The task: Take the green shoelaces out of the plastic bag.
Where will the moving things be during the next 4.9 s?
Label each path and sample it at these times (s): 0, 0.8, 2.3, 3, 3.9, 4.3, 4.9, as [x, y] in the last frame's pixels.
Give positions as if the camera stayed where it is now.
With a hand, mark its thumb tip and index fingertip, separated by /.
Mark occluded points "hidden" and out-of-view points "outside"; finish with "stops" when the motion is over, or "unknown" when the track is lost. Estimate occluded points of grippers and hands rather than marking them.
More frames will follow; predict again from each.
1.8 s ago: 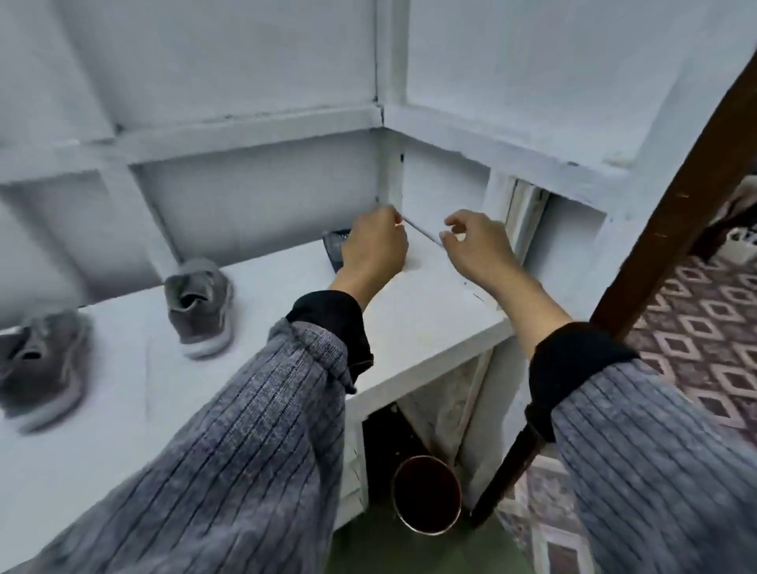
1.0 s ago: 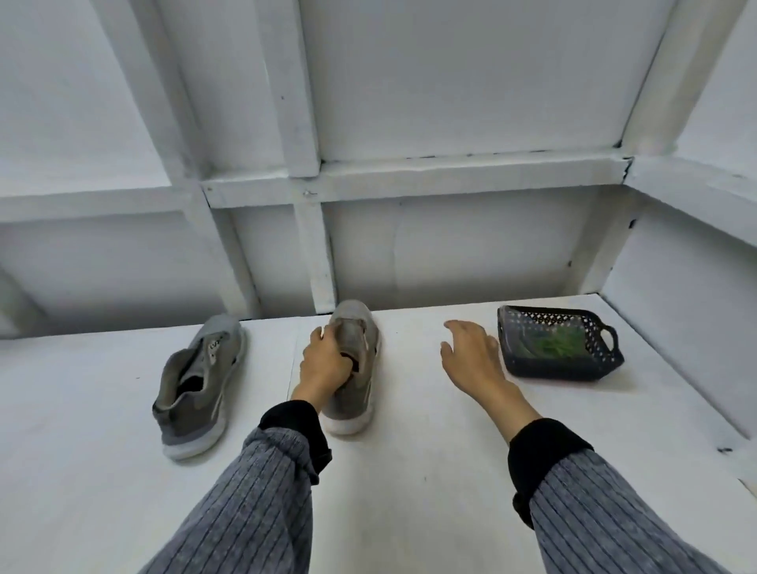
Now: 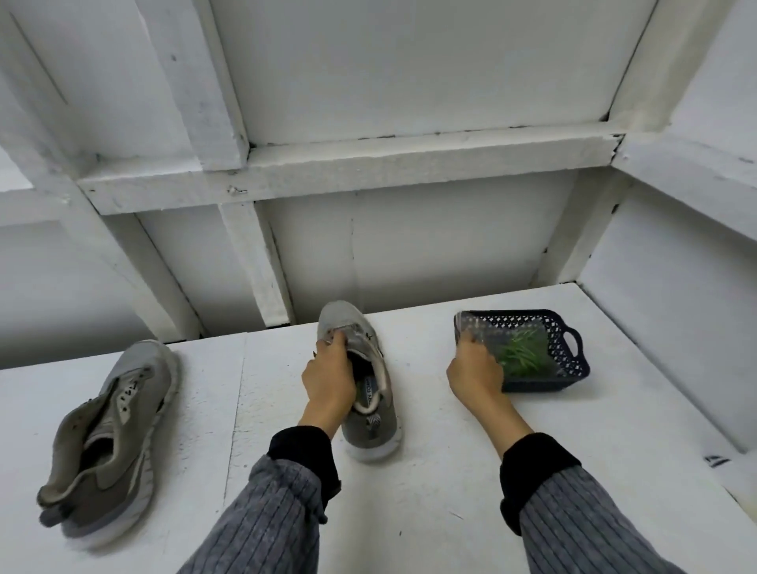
black plastic basket: [523, 350] [476, 349] stops
clear plastic bag: [509, 346] [413, 292] [279, 395] [273, 383] [279, 365] [280, 341] [291, 343]
green shoelace: [520, 355] [414, 320] [275, 423] hidden [278, 402] [268, 347] [271, 348]
left hand: [340, 355]/[339, 340] [341, 349]/[338, 319] [259, 369]/[273, 367] [263, 364]/[279, 365] [256, 355]/[262, 350] [252, 337]/[254, 334] [258, 355]/[266, 353]
right hand: [465, 360]/[470, 338] [418, 269]/[409, 278] [269, 368]/[265, 365] [272, 362]/[268, 360] [284, 346]/[283, 351] [304, 336]/[293, 337] [276, 347]/[297, 325]

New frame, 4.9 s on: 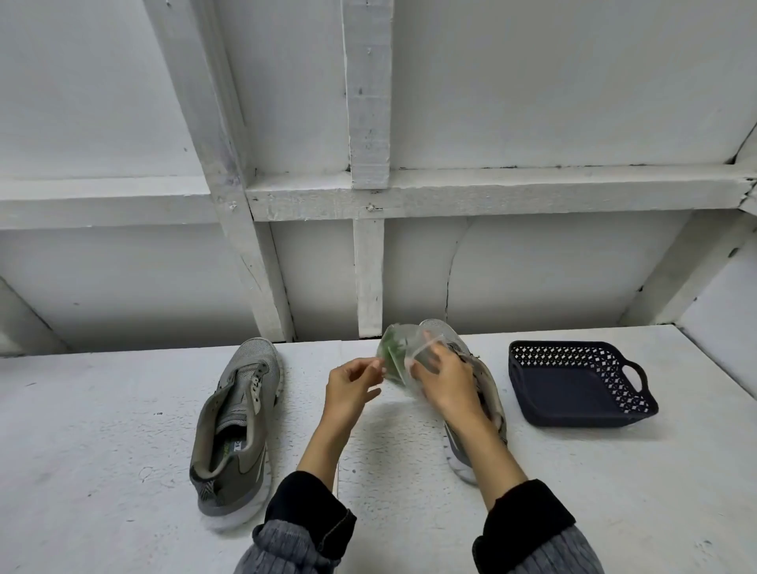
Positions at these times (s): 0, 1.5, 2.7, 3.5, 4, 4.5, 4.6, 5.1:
clear plastic bag: [408, 355] [378, 358] [372, 350] [458, 321] [490, 330] [498, 339] [493, 344] [473, 345]
green shoelace: [394, 357] [353, 334] [381, 356] [543, 438] [535, 458] stops
left hand: [378, 362]/[386, 362] [333, 330]/[345, 332] [327, 331]/[334, 333] [397, 310]/[414, 301] [429, 321]/[439, 309] [440, 340]/[449, 339] [443, 329]/[468, 346] [403, 328]/[384, 308]
right hand: [401, 357]/[414, 338] [356, 379]/[386, 312] [390, 367]/[380, 352] [551, 439]/[539, 433] [560, 413]/[551, 415] [556, 345]/[557, 347] [547, 345]/[546, 346] [528, 330]/[529, 330]

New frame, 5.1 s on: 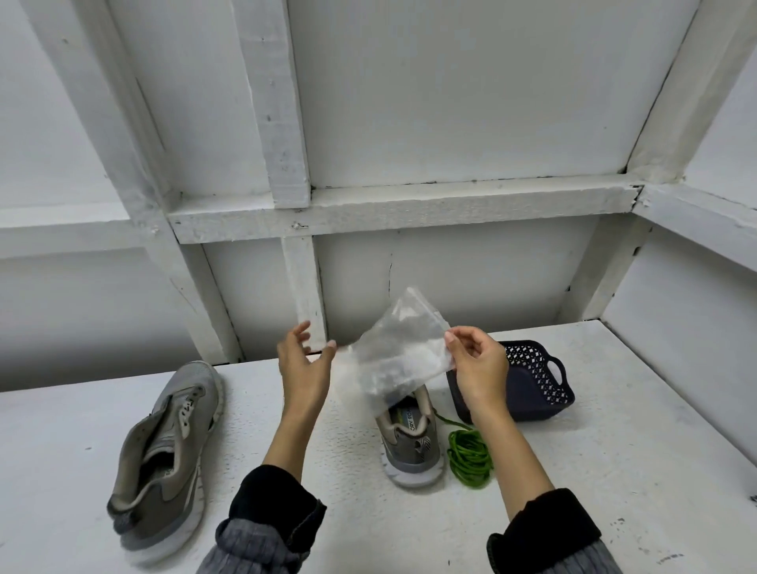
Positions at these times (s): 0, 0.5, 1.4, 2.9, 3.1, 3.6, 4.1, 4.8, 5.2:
gray sneaker: [406, 424] [406, 424] [406, 424] [406, 424] [406, 424] [406, 424] [406, 424] [404, 405] [403, 407]
black plastic basket: [520, 381] [520, 381] [520, 381] [520, 381] [505, 383] [540, 369] stops
clear plastic bag: [396, 352] [392, 378] [401, 386] [512, 375] [505, 373] [532, 372] [543, 371] stops
left hand: [331, 340]/[313, 322] [375, 323]/[376, 326] [391, 338]/[395, 339] [481, 372]/[485, 370] [487, 370]/[484, 363] [503, 364]/[508, 360] [421, 338]/[424, 332] [379, 397]/[385, 359] [378, 393]/[385, 361]
right hand: [447, 333]/[445, 334] [424, 342]/[422, 344] [403, 346]/[402, 346] [556, 386]/[548, 364] [529, 368]/[519, 346] [544, 388]/[535, 363] [474, 361]/[468, 358] [456, 436]/[461, 433] [462, 442]/[465, 443]

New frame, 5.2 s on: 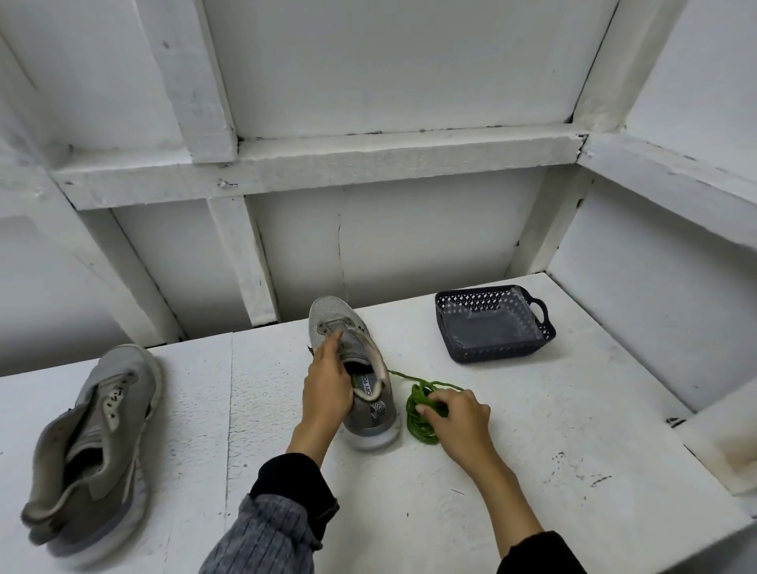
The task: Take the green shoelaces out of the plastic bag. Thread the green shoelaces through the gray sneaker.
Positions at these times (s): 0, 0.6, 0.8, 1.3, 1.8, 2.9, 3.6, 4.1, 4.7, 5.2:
green shoelace: [426, 406] [458, 359] [465, 335] [439, 340] [403, 314] [300, 241] [348, 278] [373, 302] [336, 298] [360, 305]
green shoelace: hidden [462, 415] [462, 415] [462, 415] [462, 415] [455, 412] [499, 382] [505, 391] [470, 362] [494, 389]
left hand: [331, 361]/[337, 328] [332, 360]/[339, 329] [332, 360]/[340, 328] [435, 349]/[439, 306] [396, 303]/[406, 309] [287, 235]/[295, 227] [345, 266]/[360, 270] [368, 290]/[384, 294] [325, 288]/[339, 292] [352, 292]/[368, 296]
right hand: [418, 401]/[420, 401] [459, 356]/[453, 358] [472, 329]/[468, 330] [447, 335]/[437, 339] [467, 354]/[465, 360] [457, 401]/[460, 399] [499, 389]/[502, 372] [395, 334]/[394, 327] [501, 315]/[504, 327] [529, 345]/[527, 342]

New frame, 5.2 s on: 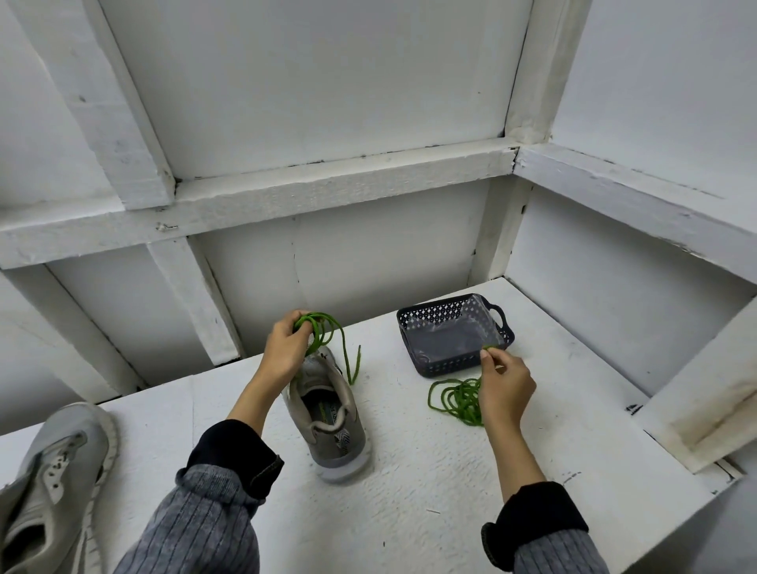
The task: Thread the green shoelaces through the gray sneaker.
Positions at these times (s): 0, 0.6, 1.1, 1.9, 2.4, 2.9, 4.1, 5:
gray sneaker: [325, 408] [325, 408] [325, 408] [325, 408] [325, 408] [305, 397] [269, 421] [269, 421]
gray sneaker: [53, 495] [53, 495] [53, 495] [53, 495] [53, 495] [38, 526] [214, 476] [229, 475]
green shoelace: [321, 331] [327, 336] [316, 352] [280, 352] [248, 375] [250, 411] [257, 397] [251, 349]
green shoelace: [461, 400] [443, 394] [463, 402] stops
left hand: [308, 321]/[324, 323] [318, 328]/[335, 323] [297, 350]/[310, 346] [240, 354]/[260, 332] [221, 368]/[220, 360] [75, 442]/[61, 437] [230, 409]/[247, 405] [184, 325]/[198, 339]
right hand: [487, 353]/[486, 350] [453, 379]/[448, 374] [349, 358]/[344, 363] [301, 363]/[302, 328] [233, 387]/[231, 388] [271, 395]/[266, 384] [282, 378]/[266, 389] [294, 369]/[302, 359]

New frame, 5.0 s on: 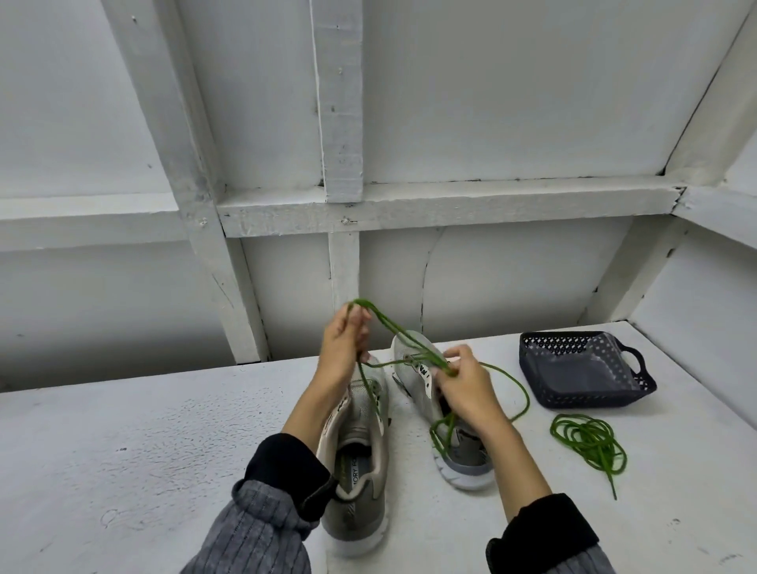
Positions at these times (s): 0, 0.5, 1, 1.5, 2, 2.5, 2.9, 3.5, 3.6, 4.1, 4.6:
gray sneaker: [444, 411] [469, 395] [498, 389] stops
green shoelace: [405, 341] [387, 344] [403, 362] [366, 368] [353, 372] [384, 364] [407, 370] [384, 381] [384, 385] [400, 397] [422, 391]
left hand: [359, 307]/[370, 322] [336, 298]/[353, 304] [357, 331]/[358, 343] [343, 355]/[351, 358] [323, 371]/[330, 375] [349, 356]/[356, 360] [374, 341]/[381, 325] [340, 345]/[335, 356] [356, 379]/[341, 375] [330, 403]/[326, 396] [332, 408]/[334, 401]
right hand: [434, 368]/[441, 360] [443, 385]/[444, 367] [469, 378]/[480, 353] [399, 376]/[389, 356] [374, 363]/[366, 359] [416, 327]/[410, 331] [428, 332]/[423, 338] [397, 420]/[386, 403] [393, 420]/[389, 420] [429, 414]/[428, 388] [372, 400]/[365, 399]

